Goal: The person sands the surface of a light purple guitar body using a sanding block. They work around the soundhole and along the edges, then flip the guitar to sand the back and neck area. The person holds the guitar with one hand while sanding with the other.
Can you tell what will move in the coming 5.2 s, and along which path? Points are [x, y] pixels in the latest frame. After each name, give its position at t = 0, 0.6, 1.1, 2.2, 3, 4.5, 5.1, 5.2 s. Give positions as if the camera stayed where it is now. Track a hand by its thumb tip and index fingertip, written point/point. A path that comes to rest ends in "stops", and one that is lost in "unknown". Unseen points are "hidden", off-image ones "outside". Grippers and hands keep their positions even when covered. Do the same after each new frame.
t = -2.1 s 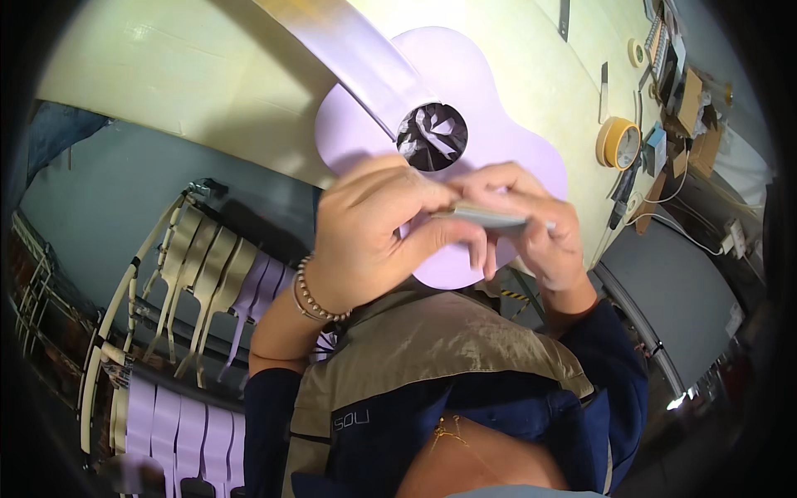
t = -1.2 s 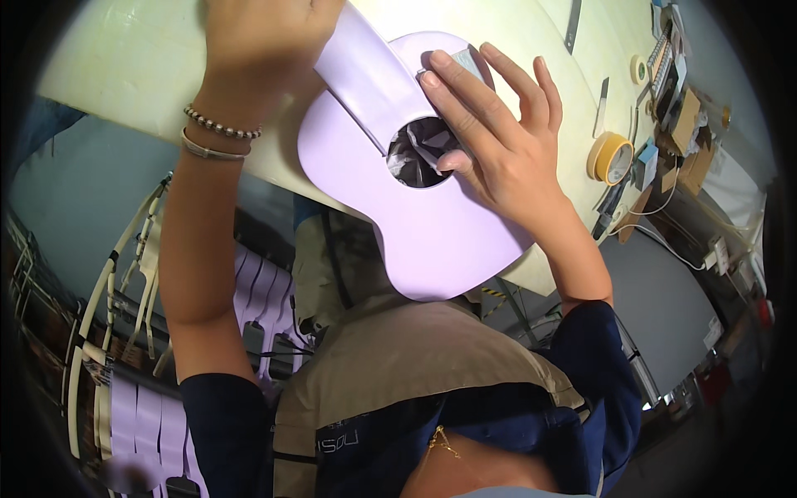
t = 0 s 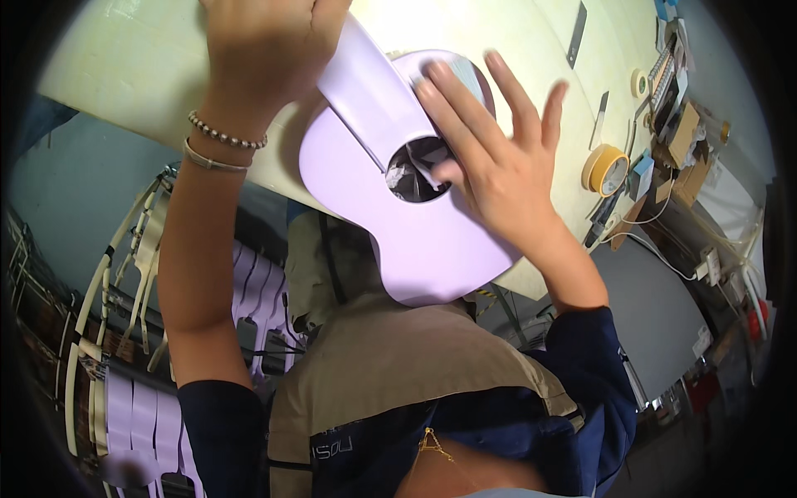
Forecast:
gray sanding block: [458, 92] [462, 97] [459, 75] [452, 83] [469, 115] [472, 268] [488, 141] [492, 146]
left hand: outside outside outside outside outside [442, 231]/[451, 230] outside outside
right hand: [424, 166]/[419, 89] [422, 169]/[419, 91] [420, 143]/[419, 67] [414, 155]/[409, 80] [434, 188]/[430, 99] [471, 269]/[468, 253] [458, 152]/[462, 119] [463, 151]/[466, 119]

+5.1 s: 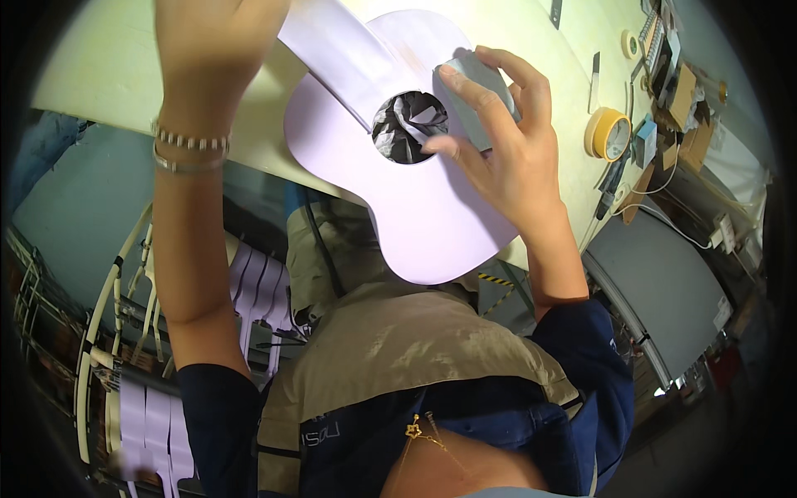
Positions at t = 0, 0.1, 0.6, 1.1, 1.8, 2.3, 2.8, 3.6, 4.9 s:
gray sanding block: [477, 98] [481, 102] [457, 90] [449, 72] [475, 95] [462, 82] [436, 57] [418, 40] [461, 85]
right hand: [449, 115]/[445, 76] [453, 113]/[448, 75] [434, 127]/[419, 78] [414, 129]/[412, 66] [426, 141]/[430, 71] [419, 142]/[421, 70] [402, 125]/[393, 53] [384, 107]/[379, 33] [414, 146]/[417, 71]

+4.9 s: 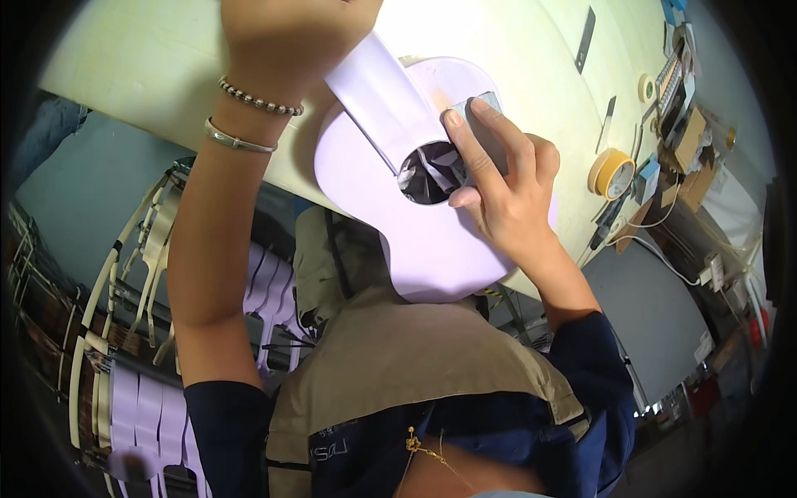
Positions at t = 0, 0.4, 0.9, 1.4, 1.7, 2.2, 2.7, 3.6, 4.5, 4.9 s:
gray sanding block: [486, 133] [455, 79] [474, 105] [495, 130] [499, 135] [481, 95] [463, 78] [456, 77] [489, 120] [479, 91]
right hand: [434, 185]/[446, 112] [411, 146]/[418, 63] [423, 163]/[437, 81] [445, 193]/[459, 108] [447, 197]/[463, 113] [434, 165]/[446, 78] [419, 154]/[427, 68] [407, 164]/[417, 73] [445, 189]/[452, 95] [433, 178]/[441, 81]

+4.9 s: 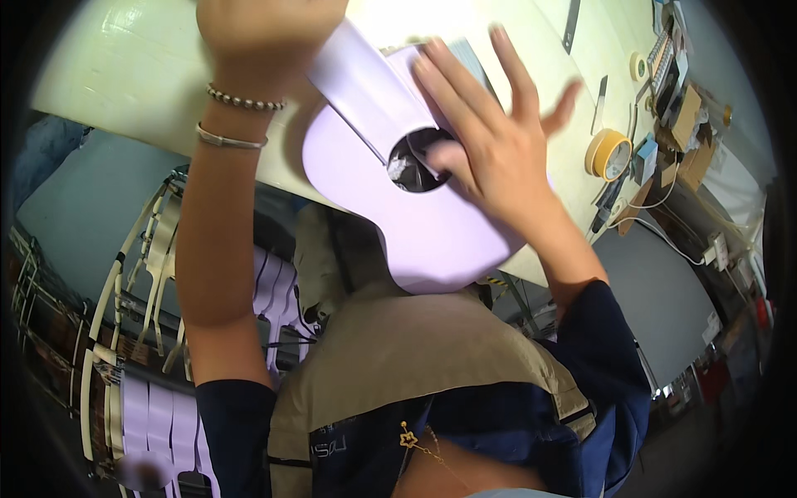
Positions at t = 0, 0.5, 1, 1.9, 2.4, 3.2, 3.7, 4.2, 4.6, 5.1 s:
gray sanding block: [461, 78] [475, 113] [465, 101] [549, 41] [491, 92] [452, 97] [434, 73] [454, 99] [445, 15] [449, 68]
left hand: outside outside outside [419, 29]/outside outside outside outside outside outside outside
right hand: [421, 168]/[422, 71] [424, 179]/[428, 86] [426, 176]/[423, 83] [562, 39]/[590, 2] [455, 112]/[475, 66] [433, 121]/[424, 71] [426, 112]/[414, 60] [432, 115]/[418, 70] [438, 52]/[428, 10] [410, 124]/[418, 62]

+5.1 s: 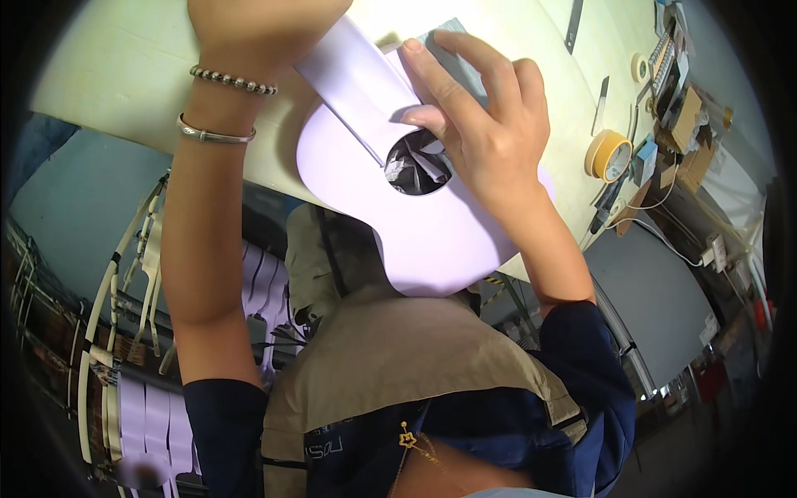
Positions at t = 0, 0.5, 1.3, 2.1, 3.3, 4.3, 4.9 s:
gray sanding block: [451, 67] [465, 91] [533, 22] [581, 108] [472, 108] [442, 78] [439, 73]
left hand: outside outside outside [447, 109]/[454, 63] outside outside outside
right hand: [410, 125]/[419, 61] [414, 150]/[424, 67] outside [598, 108]/[606, 91] [452, 121]/[454, 66] [403, 167]/[405, 71] [399, 154]/[405, 63]

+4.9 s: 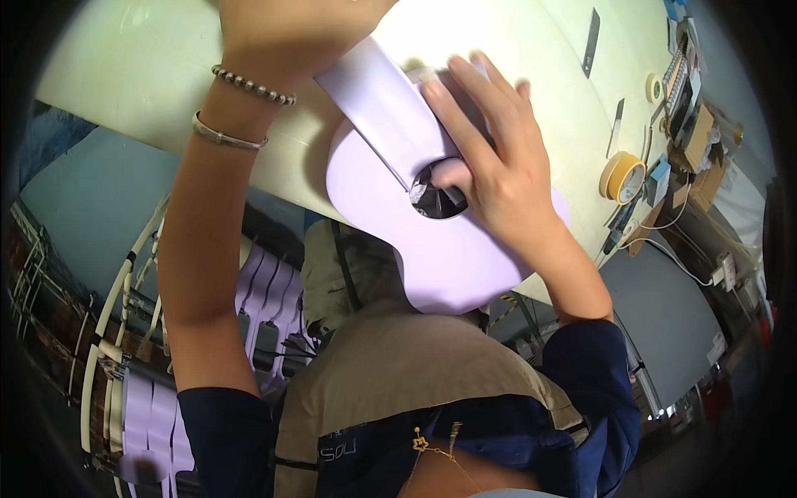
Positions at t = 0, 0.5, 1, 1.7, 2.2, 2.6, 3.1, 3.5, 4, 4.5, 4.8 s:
gray sanding block: [466, 100] [465, 90] [480, 112] [472, 102] [475, 77] [501, 121] [481, 89] [490, 119] [492, 125] [469, 106] [475, 116]
right hand: [425, 176]/[434, 88] [423, 172]/[435, 82] [427, 183]/[432, 95] [429, 177]/[436, 89] [431, 154]/[442, 73] [449, 175]/[458, 96] [437, 165]/[445, 82] [438, 184]/[442, 96] [443, 184]/[450, 106] [432, 177]/[438, 98] [436, 184]/[439, 105]

